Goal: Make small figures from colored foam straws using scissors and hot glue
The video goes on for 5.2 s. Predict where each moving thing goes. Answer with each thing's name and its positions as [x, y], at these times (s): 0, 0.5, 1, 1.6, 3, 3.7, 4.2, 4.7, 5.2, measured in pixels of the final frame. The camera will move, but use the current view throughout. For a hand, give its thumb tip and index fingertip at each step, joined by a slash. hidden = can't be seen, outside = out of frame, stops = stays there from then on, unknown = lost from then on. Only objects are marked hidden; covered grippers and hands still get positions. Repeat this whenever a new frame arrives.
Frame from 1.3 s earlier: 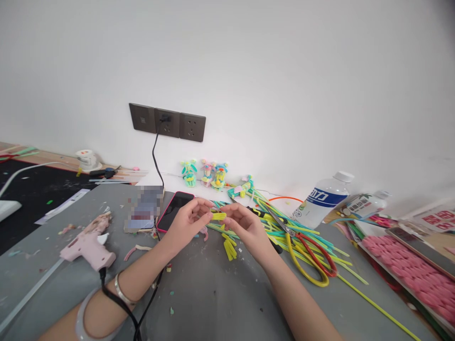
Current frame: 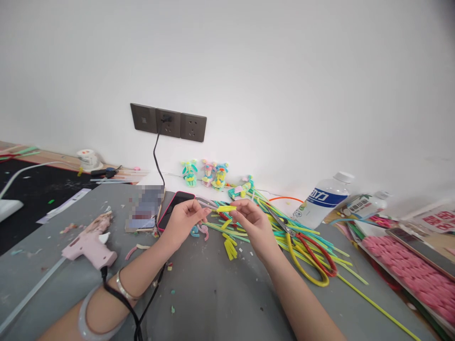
yellow foam straw figure body: [226, 209] [227, 210] [227, 210] [218, 217] [216, 216] [215, 217] [217, 220] [211, 213] [218, 220]
left hand: [212, 207]/[200, 219] [213, 208]/[197, 234] [222, 226]/[215, 230] [222, 224]/[221, 217] [221, 216]/[216, 217] [220, 220]/[215, 209] [221, 225]/[218, 221] [213, 211]/[210, 212] [219, 220]/[215, 217]
right hand: [232, 210]/[231, 207] [233, 209]/[230, 207] [233, 208]/[232, 206] [224, 216]/[223, 215] [226, 214]/[224, 216] [229, 217]/[230, 218] [226, 217]/[227, 218] [222, 220]/[222, 219] [226, 214]/[222, 224]

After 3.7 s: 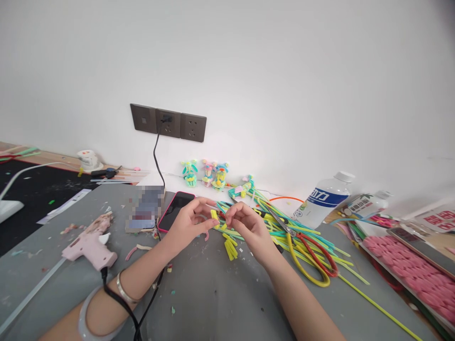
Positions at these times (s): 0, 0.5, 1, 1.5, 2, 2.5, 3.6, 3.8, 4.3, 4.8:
yellow foam straw figure body: [215, 217] [217, 221] [211, 213] [218, 220] [219, 221] [221, 218] [219, 218] [232, 206] [244, 198] [220, 215]
left hand: [221, 221]/[215, 209] [222, 225]/[218, 222] [213, 211]/[210, 212] [219, 220]/[215, 217] [220, 222]/[216, 220] [219, 221]/[213, 216] [221, 221]/[218, 225] [219, 221]/[213, 228] [224, 234]/[216, 243] [221, 224]/[218, 219]
right hand: [229, 217]/[230, 218] [226, 217]/[228, 218] [222, 220]/[222, 219] [226, 215]/[222, 224] [219, 225]/[222, 222] [226, 219]/[228, 221] [224, 218]/[224, 219] [237, 208]/[238, 209] [246, 202]/[246, 203] [225, 215]/[227, 216]

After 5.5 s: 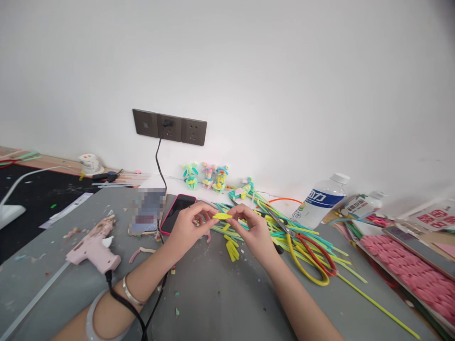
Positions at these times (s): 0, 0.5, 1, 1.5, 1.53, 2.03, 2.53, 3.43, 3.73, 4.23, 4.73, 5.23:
pink hot glue gun: [93, 247] [93, 247] [93, 247] [93, 247] [93, 247] [89, 240] [178, 194] [248, 226] [249, 229] [247, 227] [247, 227] [251, 225]
yellow foam straw figure body: [223, 217] [221, 217] [216, 214] [214, 214] [214, 214] [220, 221] [216, 216] [209, 208] stops
left hand: [216, 219]/[216, 218] [213, 219]/[216, 219] [209, 218]/[211, 216] [208, 219]/[209, 217] [208, 219]/[209, 217] [212, 225]/[213, 224] [210, 210]/[211, 202] [206, 214]/[204, 211] stops
right hand: [228, 218]/[228, 218] [227, 218]/[228, 215] [231, 217]/[229, 214] [81, 280]/[103, 241] [80, 284]/[105, 237] [83, 265]/[106, 230] [185, 206]/[166, 216] [248, 237]/[235, 243] [247, 239]/[233, 245] [246, 239]/[232, 245] [246, 238]/[231, 243] [248, 235]/[234, 240]

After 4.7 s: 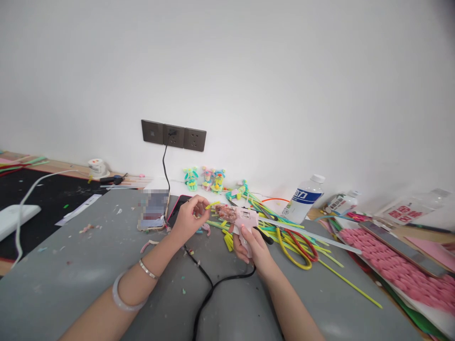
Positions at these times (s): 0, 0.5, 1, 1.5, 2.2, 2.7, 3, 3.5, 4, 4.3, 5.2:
pink hot glue gun: [242, 218] [246, 217] [248, 215] [244, 218] [248, 216] [248, 216] [248, 216] [259, 209] [94, 209] [83, 236] [93, 247]
yellow foam straw figure body: [213, 206] [212, 205] [212, 205] [212, 204] [211, 204] [212, 205] [212, 204] [212, 207] [215, 211] [217, 214] [214, 209]
right hand: [242, 226]/[229, 233] [243, 224]/[232, 230] [245, 221]/[235, 228] [242, 225]/[231, 233] [244, 223]/[235, 230] [245, 223]/[235, 230] [243, 222]/[234, 229] [263, 214]/[251, 225] [93, 229]/[108, 209] [84, 260]/[102, 224] [230, 208]/[235, 223]

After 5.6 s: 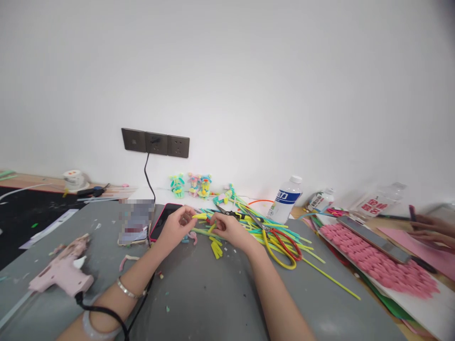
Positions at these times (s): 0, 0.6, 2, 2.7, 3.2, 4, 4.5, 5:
short yellow foam straw piece: [212, 228] hidden [198, 239] stops
short yellow foam straw piece: hidden hidden hidden [211, 246] [217, 229] [218, 213] [210, 214] [203, 219]
right hand: [213, 232]/[210, 230] [213, 223]/[210, 226] [214, 233]/[217, 233] [213, 248]/[213, 246] [214, 233]/[218, 236] [219, 213]/[224, 214] [211, 215]/[213, 215] [205, 220]/[206, 220]

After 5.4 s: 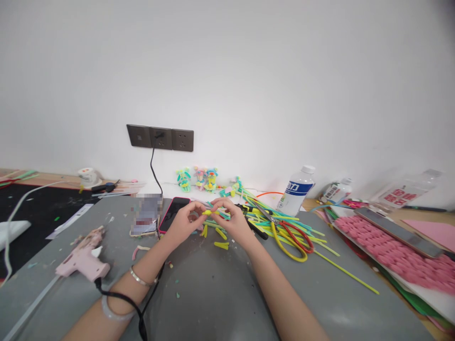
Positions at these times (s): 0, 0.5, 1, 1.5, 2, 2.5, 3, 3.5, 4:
right hand: [212, 213]/[212, 212] [213, 210]/[215, 202] [211, 211]/[211, 206] [209, 212]/[209, 207] [209, 212]/[210, 210] [212, 210]/[214, 210] [209, 213]/[211, 212] [210, 211]/[212, 209] [211, 210]/[213, 208]

